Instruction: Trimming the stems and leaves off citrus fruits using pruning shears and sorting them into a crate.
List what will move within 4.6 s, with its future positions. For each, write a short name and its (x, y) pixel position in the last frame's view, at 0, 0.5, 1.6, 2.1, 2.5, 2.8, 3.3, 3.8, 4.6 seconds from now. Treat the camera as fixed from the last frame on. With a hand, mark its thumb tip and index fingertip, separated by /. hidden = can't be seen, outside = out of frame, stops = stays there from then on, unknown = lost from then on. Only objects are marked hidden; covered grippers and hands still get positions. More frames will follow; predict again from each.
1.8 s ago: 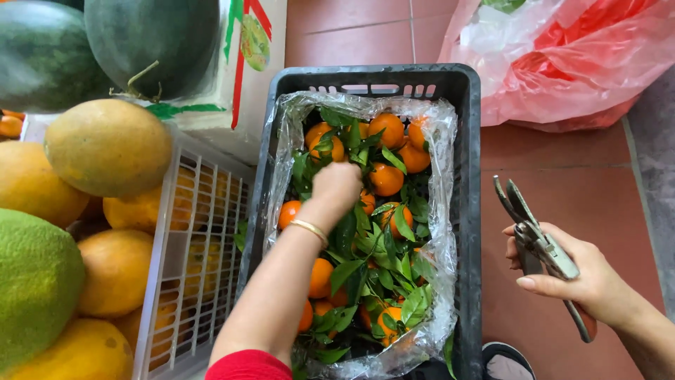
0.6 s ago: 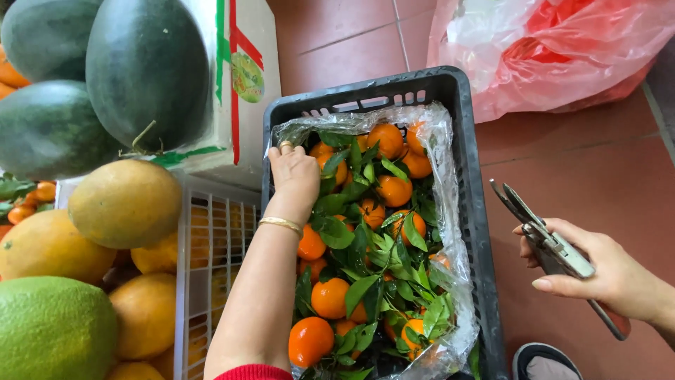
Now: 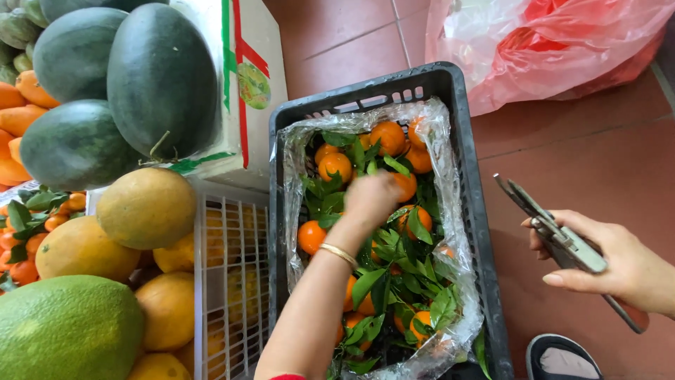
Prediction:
metal pruning shears: (562, 243) (563, 246) (564, 231) (554, 231) (559, 228) (558, 232) (561, 236) (567, 242) (538, 238)
large orange with a woody stem: (402, 186) (402, 186) (402, 186) (402, 186) (402, 186) (402, 186) (402, 186) (405, 173) (208, 166)
small round orange: (335, 168) (338, 165) (427, 191) stops
left hand: (390, 189)/(390, 185) (347, 179)/(328, 152) (379, 177)/(373, 183) (408, 193)/(391, 178) (407, 194)/(392, 178) (414, 199)/(393, 171) (415, 200)/(397, 178) (416, 187)/(394, 151) (164, 183)/(207, 153)
right hand: (547, 279)/(529, 227) (547, 282)/(530, 232) (551, 269)/(530, 222) (543, 266)/(522, 219) (546, 265)/(526, 219) (545, 267)/(525, 221) (549, 271)/(527, 224) (554, 275)/(533, 227) (530, 278)/(503, 226)

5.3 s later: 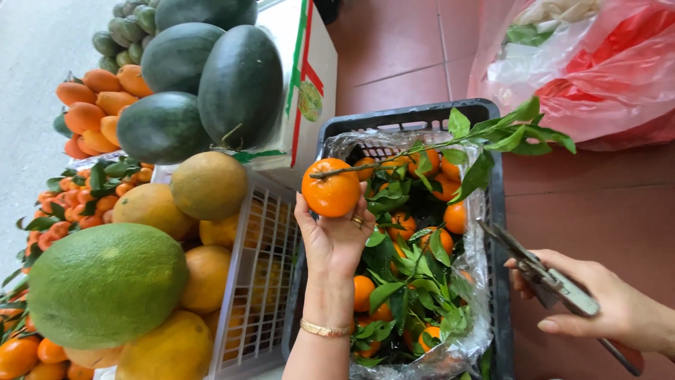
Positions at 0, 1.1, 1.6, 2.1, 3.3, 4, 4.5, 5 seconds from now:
metal pruning shears: (552, 285) (484, 244) (454, 268) (439, 293) (628, 264) (621, 284) (616, 296) (611, 295)
large orange with a woody stem: (331, 188) (421, 238) (400, 270) (387, 307) (443, 299) (423, 278) stops
long leafy citrus twig: (490, 135) (609, 175) (568, 167) (503, 170) (405, 230) (419, 176) (460, 242) (455, 246)
left hand: (302, 194)/(345, 184) (395, 234)/(425, 225) (394, 281)/(398, 255) (381, 316)/(383, 285) (444, 323)/(444, 267) (396, 235)/(397, 236) (477, 296)/(470, 299) (392, 208)/(393, 196)
right hand: (538, 324)/(510, 272) (488, 274)/(477, 229) (462, 276)/(453, 245) (467, 291)/(436, 268) (609, 317)/(592, 256) (601, 329)/(584, 272) (595, 337)/(576, 281) (592, 335)/(573, 279)

